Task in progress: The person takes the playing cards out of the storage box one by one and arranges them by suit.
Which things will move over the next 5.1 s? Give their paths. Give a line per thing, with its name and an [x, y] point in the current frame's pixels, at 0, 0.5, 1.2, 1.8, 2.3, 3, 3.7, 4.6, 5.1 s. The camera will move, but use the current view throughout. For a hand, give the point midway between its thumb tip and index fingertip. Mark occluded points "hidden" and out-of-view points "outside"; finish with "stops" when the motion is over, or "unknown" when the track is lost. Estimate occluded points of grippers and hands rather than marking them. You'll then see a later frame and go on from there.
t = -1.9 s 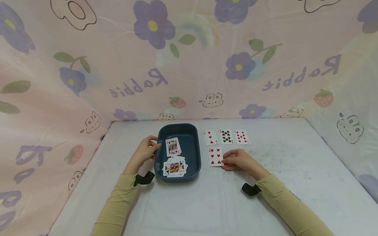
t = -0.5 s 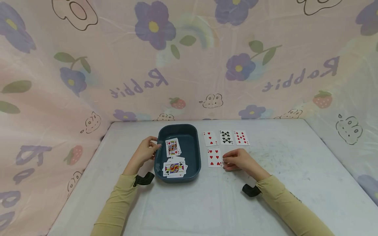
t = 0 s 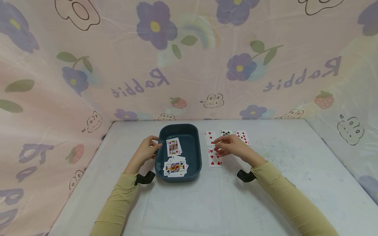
jack of spades card: [175, 168] [175, 168] [175, 168] [175, 168] [175, 168] [175, 168] [172, 147] [177, 135] [192, 135]
right hand: [217, 146] [191, 135] [173, 141] [173, 151] [174, 155] [176, 160] [178, 147] [185, 137] [200, 137]

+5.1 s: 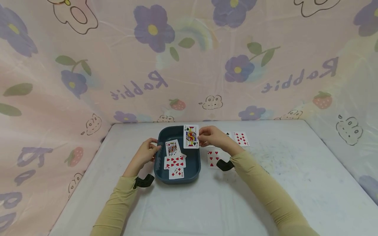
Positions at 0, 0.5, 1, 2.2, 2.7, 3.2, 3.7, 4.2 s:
jack of spades card: [191, 136] [211, 138] [230, 136] [256, 138] stops
right hand: [199, 138] [219, 139] [239, 136] [266, 137] stops

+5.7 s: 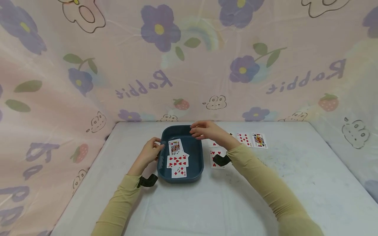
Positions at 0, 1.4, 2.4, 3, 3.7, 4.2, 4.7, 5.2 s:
nine of hearts card: [177, 161] [177, 161] [177, 161] [177, 161] [177, 170] [176, 159] [178, 150] [181, 141]
right hand: [193, 129] [179, 139] [176, 153] [175, 152] [176, 160] [178, 152] [183, 145] [189, 140]

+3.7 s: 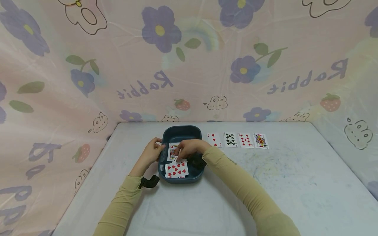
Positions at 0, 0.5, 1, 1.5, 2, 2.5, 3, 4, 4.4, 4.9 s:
nine of hearts card: [177, 170] [176, 159] [177, 150] [181, 142] [203, 140] [216, 156] [225, 176] [222, 183] stops
right hand: [177, 160] [179, 153] [184, 146] [190, 140] [213, 144] [226, 162] [235, 180] [231, 185] stops

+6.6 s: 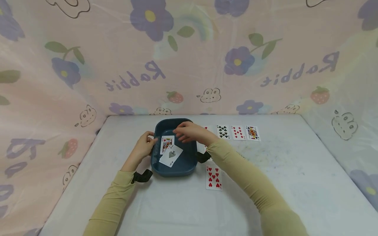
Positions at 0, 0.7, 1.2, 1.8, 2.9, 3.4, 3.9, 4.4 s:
ace of spades card: [171, 155] [171, 155] [170, 163] [169, 163] [173, 144] [187, 134] [204, 132] [233, 137]
right hand: [176, 131] [169, 139] [169, 145] [170, 145] [177, 136] [198, 132] [214, 137] [243, 144]

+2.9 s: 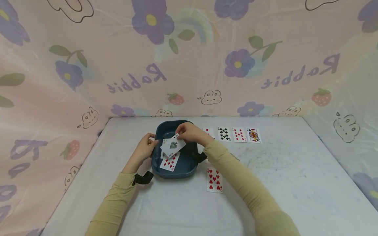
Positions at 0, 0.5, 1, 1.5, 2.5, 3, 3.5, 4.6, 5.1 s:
ace of spades card: [173, 146] [188, 136] [204, 133] [233, 139] [258, 153] [258, 154] stops
right hand: [178, 138] [198, 133] [215, 138] [243, 146] [269, 160] [269, 161] [270, 162] [269, 154] [221, 136]

